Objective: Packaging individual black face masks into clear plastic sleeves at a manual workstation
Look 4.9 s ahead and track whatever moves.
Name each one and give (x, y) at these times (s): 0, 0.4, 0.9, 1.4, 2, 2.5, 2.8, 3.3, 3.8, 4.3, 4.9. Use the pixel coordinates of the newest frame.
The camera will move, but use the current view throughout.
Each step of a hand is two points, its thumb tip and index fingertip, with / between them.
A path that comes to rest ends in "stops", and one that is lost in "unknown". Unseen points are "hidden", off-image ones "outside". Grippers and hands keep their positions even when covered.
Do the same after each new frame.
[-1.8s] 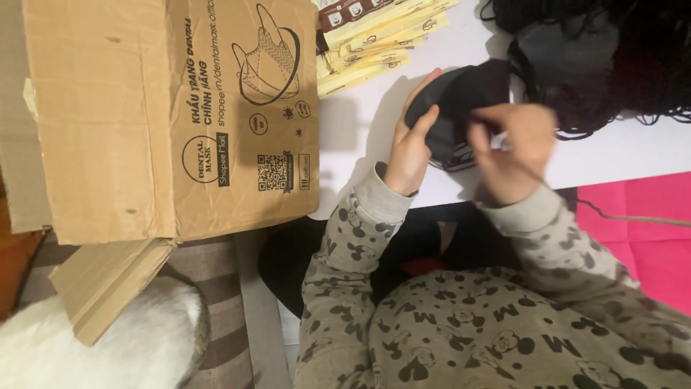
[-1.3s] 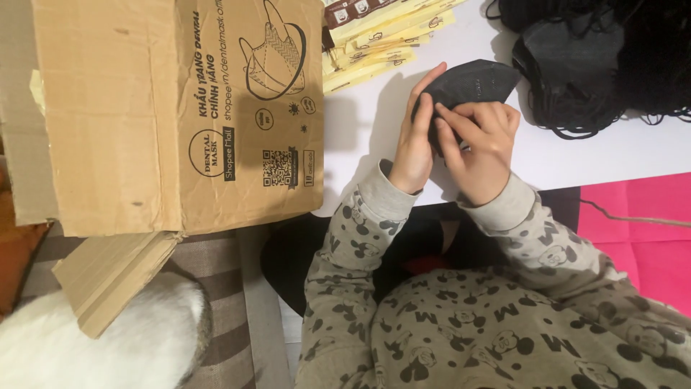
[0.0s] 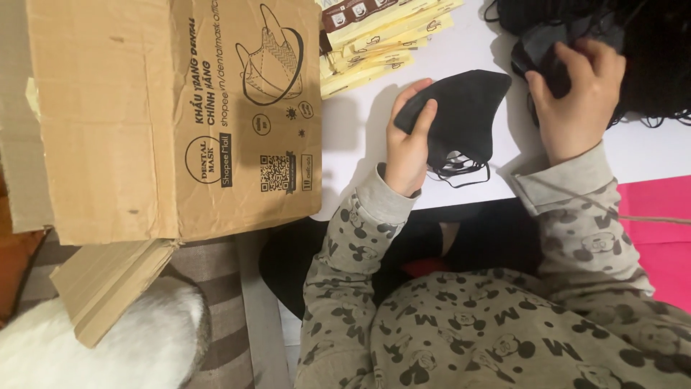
black face mask: (564, 52) (567, 49) (574, 60) (572, 63) (465, 104) (464, 105) hidden hidden hidden hidden hidden
left hand: (433, 107)/(430, 85) (437, 108)/(434, 85) (437, 108)/(434, 85) (428, 105)/(428, 83) (407, 95)/(428, 75) (420, 98)/(430, 75) (416, 101)/(417, 77) (424, 102)/(431, 81) stops
right hand: (536, 76)/(556, 50) (551, 67)/(556, 61) (566, 61)/(577, 61) (582, 87)/(591, 69) (438, 146)/(431, 124) (436, 168)/(428, 124) (523, 93)/(533, 73) (547, 64)/(565, 52) (549, 61)/(555, 54) (577, 63)/(572, 62) (588, 74)/(592, 77)

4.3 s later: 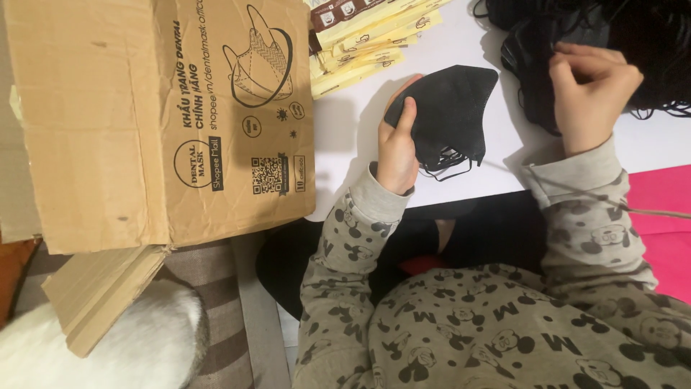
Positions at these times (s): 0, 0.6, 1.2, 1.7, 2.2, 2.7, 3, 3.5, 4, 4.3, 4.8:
black face mask: (561, 52) (563, 54) (448, 97) hidden hidden hidden hidden hidden hidden hidden hidden
black face mask: hidden hidden (554, 53) (554, 53) (554, 53) (555, 44) (556, 44) (557, 55) (547, 68) (626, 45) (564, 49)
left hand: (412, 102)/(422, 81) (411, 101)/(420, 81) (399, 99)/(418, 76) (428, 110)/(425, 80) stops
right hand: (563, 58)/(557, 58) (571, 69)/(575, 72) (418, 153)/(417, 130) (486, 117)/(485, 90) (506, 92)/(515, 55) (532, 63)/(541, 52) (542, 71)/(546, 63) (591, 64)/(594, 77) (512, 102)/(532, 116) (604, 55)/(614, 73) (549, 78)/(553, 75)

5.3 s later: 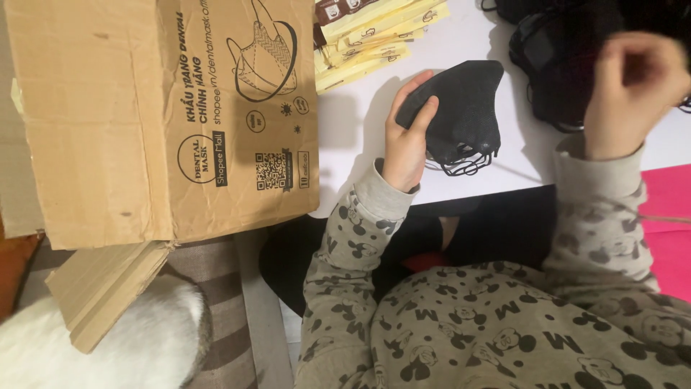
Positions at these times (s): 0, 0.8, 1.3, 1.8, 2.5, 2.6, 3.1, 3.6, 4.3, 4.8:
stack of black face masks: (459, 109) (446, 110) (462, 125) (453, 115) (454, 117) (454, 116) (441, 121) (444, 117) (451, 126) (453, 119)
black face mask: (599, 43) (464, 97) hidden hidden hidden hidden hidden hidden hidden hidden
black face mask: hidden (569, 44) (569, 44) (569, 44) (567, 42) (568, 41) (467, 99) (458, 101) hidden hidden
left hand: (436, 104)/(430, 76) (420, 97)/(418, 72) (438, 110)/(440, 89) (432, 107)/(425, 83) (430, 107)/(423, 84) (430, 107)/(423, 84) (415, 96)/(423, 79) (421, 95)/(426, 76) (433, 110)/(430, 88) (431, 108)/(423, 86)
right hand: (604, 54)/(603, 53) (474, 128)/(488, 99) (494, 100)/(484, 77) (509, 72)/(526, 43) (554, 72)/(557, 62) (562, 70)/(563, 63) (428, 134)/(428, 128) (427, 143)/(423, 134) (476, 109)/(483, 85) (522, 69)/(535, 39)

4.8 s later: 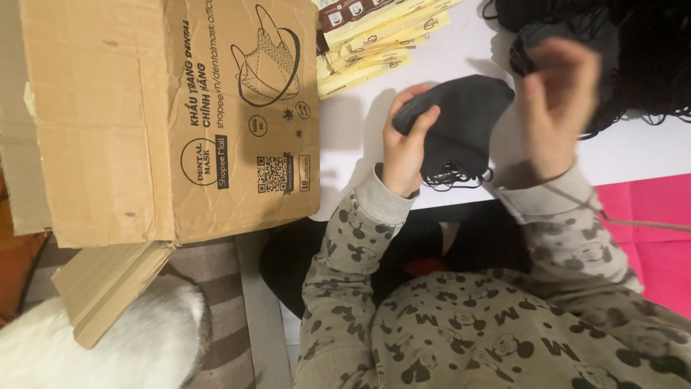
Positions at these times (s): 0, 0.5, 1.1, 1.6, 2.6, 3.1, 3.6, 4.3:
black face mask: (570, 54) (564, 49) (561, 47) (462, 108) hidden hidden hidden hidden
right hand: (527, 77)/(541, 46) (537, 72)/(562, 56) (552, 65)/(558, 64) (438, 141)/(441, 138) (500, 90)/(488, 83) (524, 76)/(543, 43) (530, 75)/(567, 51) (543, 62)/(561, 47)

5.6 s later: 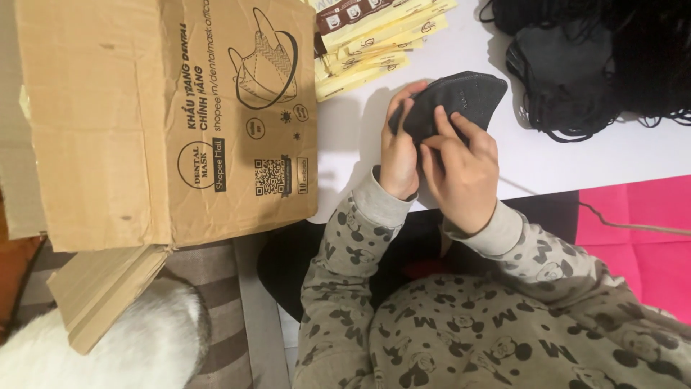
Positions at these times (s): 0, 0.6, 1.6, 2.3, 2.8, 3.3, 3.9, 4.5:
stack of black face masks: (441, 121) (455, 125) (453, 124) (453, 123) (443, 125) (447, 125) (456, 130) (459, 139)
black face mask: (564, 63) (564, 63) (559, 52) (576, 59) (471, 114) (484, 116) (464, 123) hidden
left hand: (407, 100)/(421, 82) (433, 114)/(426, 88) (433, 111)/(426, 87) (432, 111)/(425, 86) (432, 102)/(423, 83) (436, 113)/(425, 87) (441, 121)/(434, 86) (453, 118)/(441, 93)
right hand: (425, 141)/(428, 147) (514, 96)/(530, 55) (534, 65)/(552, 51) (588, 50)/(596, 49) (438, 135)/(442, 135) (525, 102)/(544, 77) (495, 106)/(510, 63) (507, 87)/(497, 86)

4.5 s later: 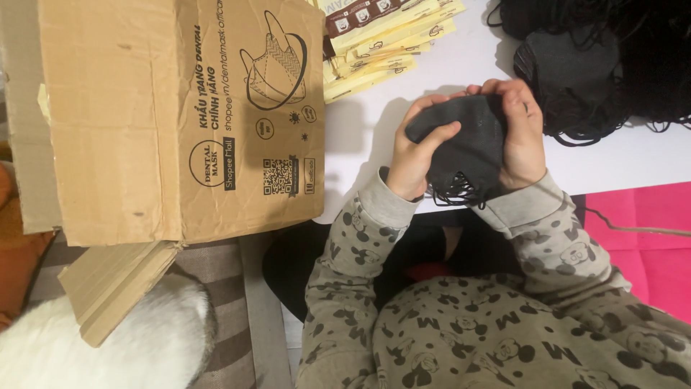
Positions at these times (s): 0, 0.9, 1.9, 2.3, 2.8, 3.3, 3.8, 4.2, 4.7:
stack of black face masks: (466, 143) (468, 136) (469, 135) (470, 136) (470, 135) (471, 135) (471, 136) (447, 134) (454, 133)
black face mask: (572, 67) (563, 58) (565, 58) (564, 58) (563, 61) (571, 67) (607, 70) (484, 116) (477, 116)
left hand: (460, 122)/(449, 98) (452, 124)/(445, 104) (451, 124)/(445, 103) (453, 124)/(447, 103) (452, 124)/(446, 103) (453, 124)/(447, 103) (452, 123)/(447, 104) (437, 107)/(448, 96) (440, 108)/(437, 88)
right hand: (514, 92)/(504, 91) (555, 77)/(564, 68) (556, 75)/(571, 82) (546, 71)/(565, 73) (566, 78)/(573, 73) (579, 75)/(586, 71) (626, 65)/(629, 71) (449, 142)/(457, 146) (471, 144)/(483, 118)

